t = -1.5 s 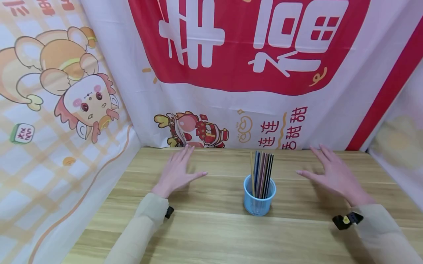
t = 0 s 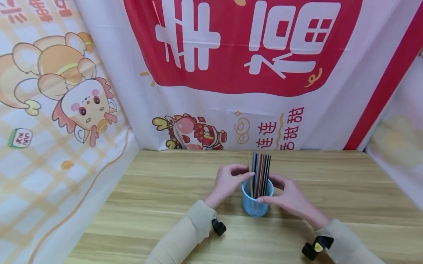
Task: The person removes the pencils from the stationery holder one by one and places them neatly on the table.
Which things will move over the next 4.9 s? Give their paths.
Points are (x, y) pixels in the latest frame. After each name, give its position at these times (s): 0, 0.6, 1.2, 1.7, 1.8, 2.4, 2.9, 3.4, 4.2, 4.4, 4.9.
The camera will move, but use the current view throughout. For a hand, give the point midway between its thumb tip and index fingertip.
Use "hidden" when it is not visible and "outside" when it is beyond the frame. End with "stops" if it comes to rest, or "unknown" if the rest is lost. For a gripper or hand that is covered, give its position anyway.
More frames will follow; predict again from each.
yellow pencil: (251, 176) (250, 175) (248, 170) (233, 150) (228, 145) (223, 143) (225, 157) (225, 169) (224, 168) (225, 168) (222, 161)
left hand: (248, 169) (248, 174) (246, 165) (230, 145) (225, 141) (221, 136) (223, 148) (222, 160) (224, 162) (224, 162) (222, 152)

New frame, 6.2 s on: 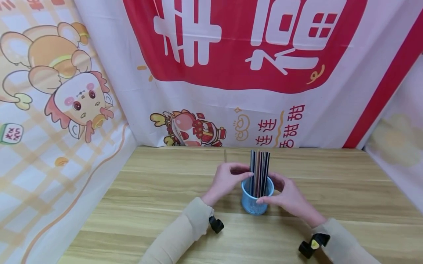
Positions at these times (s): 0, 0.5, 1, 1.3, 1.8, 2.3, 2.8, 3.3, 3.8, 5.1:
teal pencil: (252, 173) (251, 172) (249, 166) (246, 156) (233, 142) (216, 143) (214, 151) (219, 162) (221, 168) (220, 169)
left hand: (248, 169) (248, 169) (245, 160) (242, 149) (228, 135) (212, 134) (211, 142) (215, 151) (217, 158) (218, 159)

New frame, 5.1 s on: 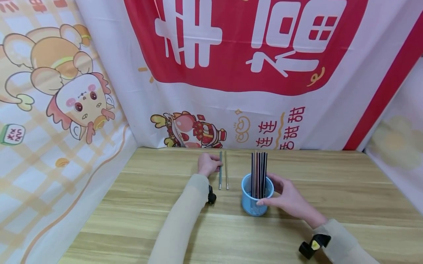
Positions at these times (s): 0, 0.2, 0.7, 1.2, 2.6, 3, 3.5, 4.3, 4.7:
dark navy pencil: hidden hidden (252, 174) (252, 174) (253, 174) (251, 172) (248, 165) (240, 155) (231, 149)
left hand: (218, 161) (219, 160) (222, 147) (237, 158) (251, 173) (250, 168) (246, 158) (236, 146) (225, 140)

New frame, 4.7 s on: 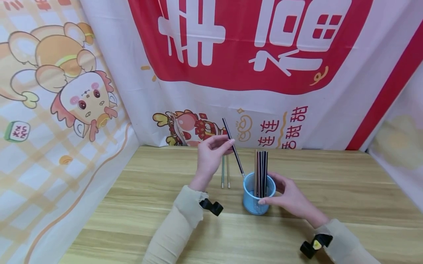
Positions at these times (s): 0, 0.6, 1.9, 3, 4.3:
dark navy pencil: (233, 148) (214, 148) (213, 160) (215, 168) (218, 164)
left hand: (228, 139) (210, 139) (211, 149) (214, 159) (214, 154)

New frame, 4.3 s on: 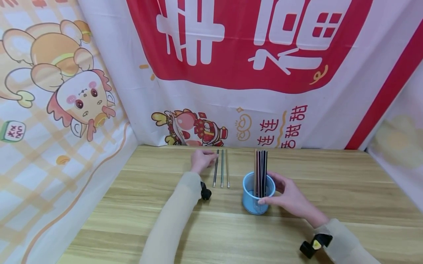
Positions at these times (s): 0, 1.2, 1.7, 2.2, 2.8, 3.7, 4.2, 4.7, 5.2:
yellow pencil: hidden (255, 173) (255, 173) (255, 173) (254, 173) (253, 170) (249, 165) (247, 160) (237, 156)
left hand: (214, 154) (247, 164) (253, 168) (254, 171) (253, 171) (251, 166) (247, 160) (244, 156) (233, 146)

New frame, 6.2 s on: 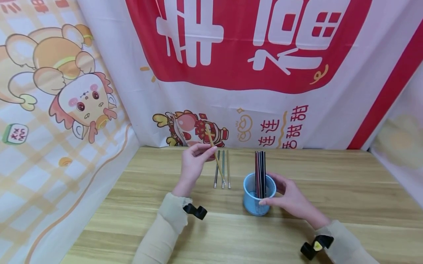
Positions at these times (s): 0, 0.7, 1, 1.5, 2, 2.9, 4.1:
yellow pencil: (217, 158) (208, 158) (209, 159) (209, 167) stops
left hand: (211, 146) (206, 148) (208, 149) (208, 158) (209, 160) (210, 160) (211, 151)

